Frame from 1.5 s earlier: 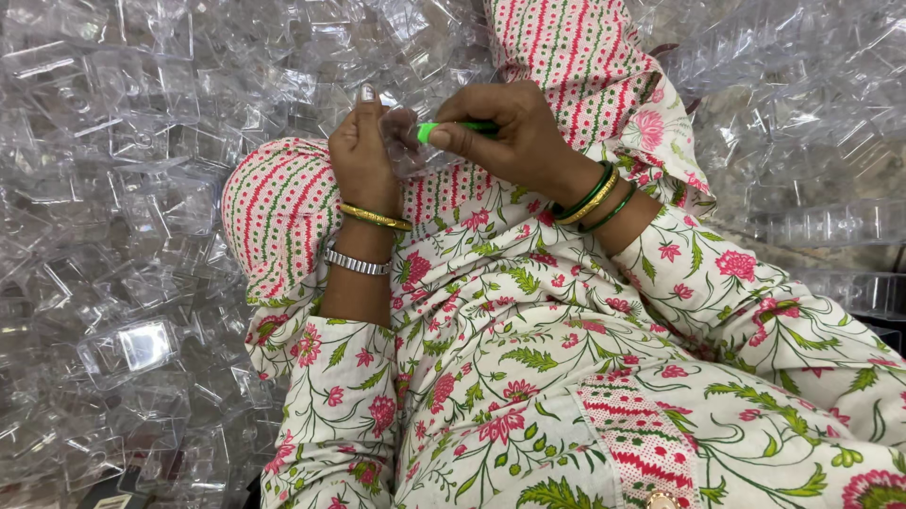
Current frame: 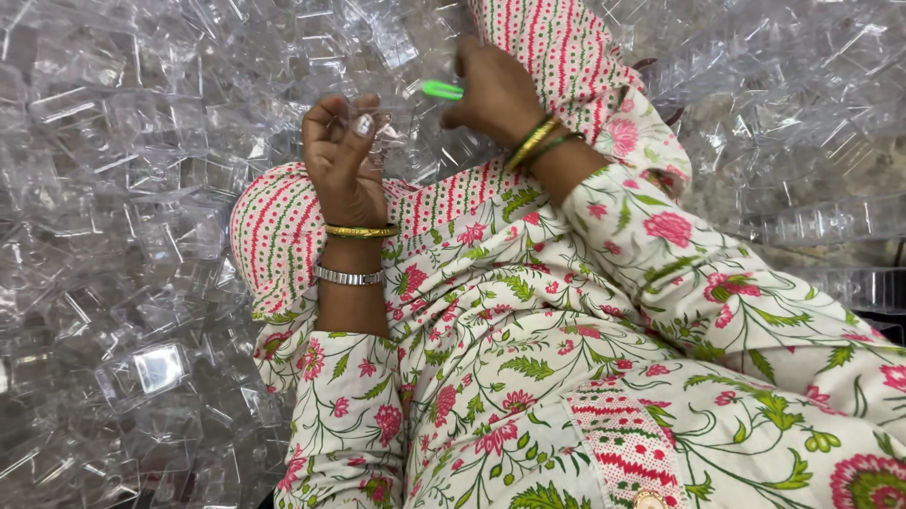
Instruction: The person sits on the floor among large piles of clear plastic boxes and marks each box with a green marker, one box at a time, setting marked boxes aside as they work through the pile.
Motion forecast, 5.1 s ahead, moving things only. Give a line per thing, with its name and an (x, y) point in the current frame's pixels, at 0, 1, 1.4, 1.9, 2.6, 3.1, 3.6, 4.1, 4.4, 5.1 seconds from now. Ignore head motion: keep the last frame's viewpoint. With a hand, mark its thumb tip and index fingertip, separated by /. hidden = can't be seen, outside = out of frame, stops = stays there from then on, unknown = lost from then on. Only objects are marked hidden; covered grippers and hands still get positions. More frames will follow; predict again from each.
green pen-shaped cutter: (447, 92) (482, 54) (450, 70) (448, 97) (443, 80) (439, 68) (476, 90) (470, 96) (485, 99) (470, 74)
stack of clear plastic boxes: (379, 134) (435, 125) (416, 111) (387, 116) (374, 128) (422, 114) (433, 129) (427, 135) (428, 137) (398, 113)
left hand: (364, 126)/(339, 101) (425, 151)/(402, 89) (404, 154)/(374, 76) (395, 136)/(334, 72) (401, 138)/(339, 93) (429, 157)/(387, 78) (432, 171)/(403, 90) (429, 153)/(391, 88) (429, 153)/(395, 85) (415, 129)/(365, 76)
right hand: (444, 127)/(462, 72) (434, 62)/(444, 85) (451, 56)/(496, 94) (449, 84)/(471, 119) (425, 88)/(433, 125) (446, 58)/(449, 80) (431, 86)/(457, 98) (430, 99)/(451, 107) (445, 110)/(451, 118) (444, 85)/(443, 85)

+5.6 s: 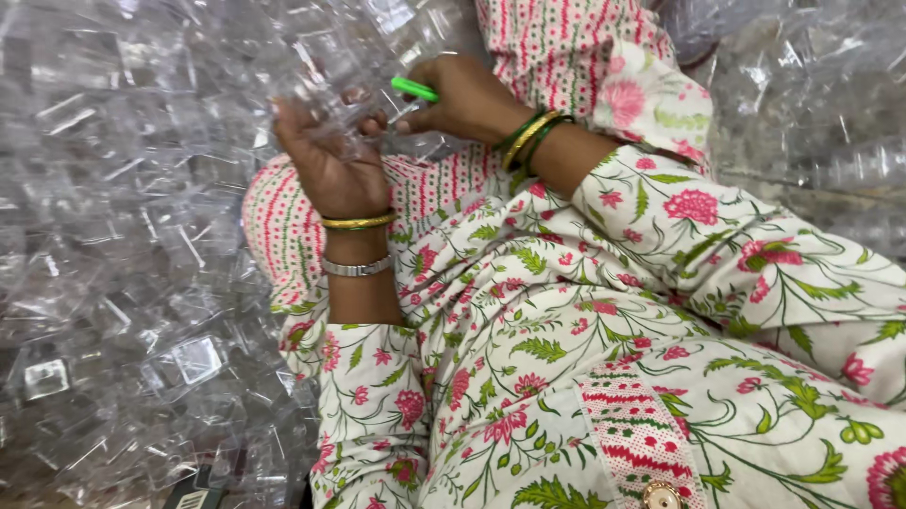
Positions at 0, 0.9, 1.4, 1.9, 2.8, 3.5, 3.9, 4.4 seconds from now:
green pen-shaped cutter: (418, 91) outside (429, 22) (411, 86) outside outside outside outside
stack of clear plastic boxes: (334, 106) (412, 100) (392, 120) (361, 116) (411, 98) (427, 102) (412, 94) (404, 86)
left hand: (273, 115)/(305, 78) (380, 110)/(398, 61) (336, 123)/(391, 72) (277, 112)/(338, 78) (389, 103)/(393, 79) (392, 117)/(399, 80) (388, 111)/(385, 74) (415, 121)/(366, 73)
right hand: (407, 131)/(419, 99) (445, 20)/outside (415, 66)/(422, 31) (430, 128)/(426, 92) (467, 24)/(478, 26) (443, 19)/(430, 13) outside outside/(430, 3)

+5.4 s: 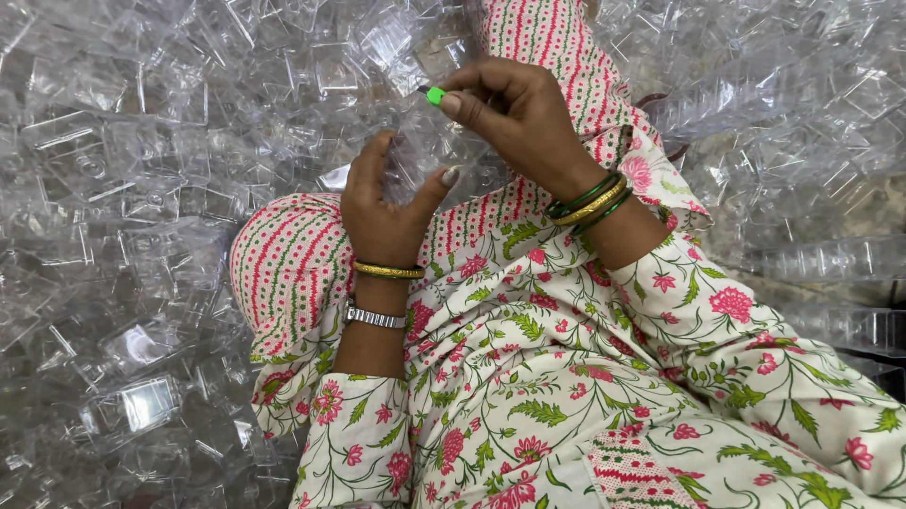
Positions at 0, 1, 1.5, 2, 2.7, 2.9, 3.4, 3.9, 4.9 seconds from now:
green pen-shaped cutter: (442, 99) (452, 108) (465, 158) (521, 63) (552, 92) (548, 107) (564, 70) (529, 103) (496, 148)
stack of clear plastic boxes: (428, 153) (370, 150) (365, 144) (374, 142) (440, 132) (432, 132) (457, 142) (457, 184) (394, 160)
left hand: (449, 172)/(391, 134) (364, 188)/(320, 154) (287, 175)/(315, 137) (311, 157)/(356, 127) (437, 174)/(390, 131) (438, 177)/(384, 126) (441, 187)/(402, 130) (418, 191)/(435, 165) (348, 168)/(380, 148)
right hand: (446, 103)/(442, 92) (449, 143)/(458, 98) (476, 202)/(488, 170) (490, 95)/(487, 82) (497, 112)/(495, 76) (496, 122)/(499, 48) (503, 105)/(494, 63) (472, 135)/(486, 126) (470, 213)/(446, 130)

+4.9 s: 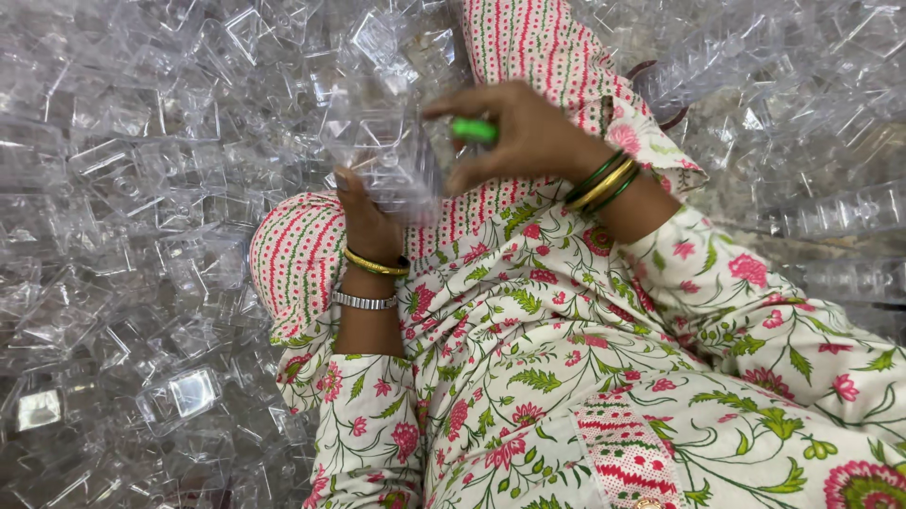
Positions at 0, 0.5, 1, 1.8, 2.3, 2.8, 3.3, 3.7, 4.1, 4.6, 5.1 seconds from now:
green pen-shaped cutter: (474, 130) (583, 169) (772, 236) (791, 197) (416, 170) (445, 128) (435, 95) (437, 97) (437, 92) (464, 62) (442, 85)
stack of clear plastic boxes: (385, 153) (525, 144) (764, 195) hidden hidden hidden hidden hidden hidden hidden hidden
stack of clear plastic boxes: hidden hidden hidden hidden (387, 166) (379, 150) (383, 157) (391, 157) (368, 164) (402, 145) (450, 176)
left hand: (345, 165)/(377, 144) (335, 178)/(377, 122) (346, 141)/(355, 135) (331, 146)/(359, 157) (295, 172)/(287, 149) (334, 152)/(376, 127) (335, 151)/(369, 115) (328, 150)/(385, 126) (316, 155)/(362, 135) (396, 153)/(377, 125) (396, 153)/(403, 137)
right hand: (456, 194)/(426, 118) (521, 204)/(557, 126) (709, 228)/(771, 203) (735, 178)/(740, 177) (430, 188)/(428, 184) (407, 152)/(401, 146) (439, 117)/(434, 74) (439, 124)/(442, 100) (427, 111)/(432, 72) (452, 104)/(443, 104) (408, 95)/(407, 98)

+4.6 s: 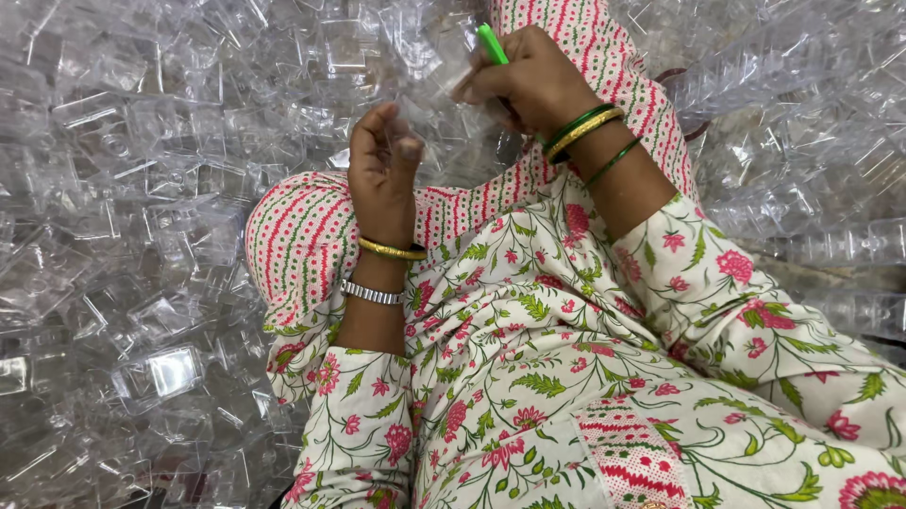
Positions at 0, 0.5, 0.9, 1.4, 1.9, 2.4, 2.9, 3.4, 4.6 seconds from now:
green pen-shaped cutter: (494, 48) (464, 70) (460, 90) (451, 110) (526, 60) (495, 64) (506, 52) (516, 41) (451, 91)
stack of clear plastic boxes: (419, 130) (466, 168) (482, 200) (418, 146) (401, 132) (433, 127) (422, 114) (416, 129) (422, 127)
left hand: (414, 138)/(394, 106) (412, 138)/(420, 122) (497, 213)/(485, 161) (411, 149)/(419, 124) (425, 165)/(374, 96) (445, 167)/(398, 98) (435, 152)/(391, 103) (399, 138)/(397, 107) (378, 146)/(403, 116)
right hand: (476, 92)/(466, 91) (427, 77)/(426, 80) (438, 106)/(449, 85) (451, 140)/(442, 109) (513, 12)/(497, 27) (450, 93)/(470, 80) (436, 137)/(441, 117) (490, 36)/(477, 23) (457, 101)/(456, 92)

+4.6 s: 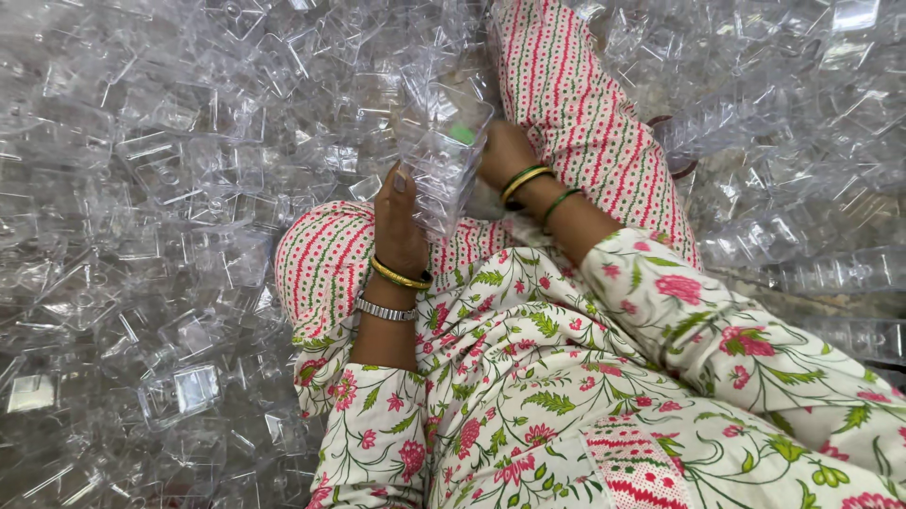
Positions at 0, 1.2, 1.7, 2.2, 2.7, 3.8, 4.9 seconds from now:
green pen-shaped cutter: (463, 134) (520, 129) (502, 130) (513, 136) (542, 134) (567, 83) (528, 110)
stack of clear plastic boxes: (440, 163) (457, 194) (468, 200) (467, 204) (472, 205) (456, 192) (462, 162)
left hand: (402, 177)/(422, 153) (408, 182)/(443, 146) (435, 189)/(469, 190) (427, 185)/(465, 190) (439, 197)/(458, 196) (399, 156)/(459, 151) (414, 153)/(449, 196)
right hand: (468, 142)/(467, 134) (494, 154)/(486, 154) (496, 122)/(501, 133) (495, 136)/(509, 146) (502, 149)/(516, 148) (531, 76)/(531, 80) (484, 134)/(483, 77)

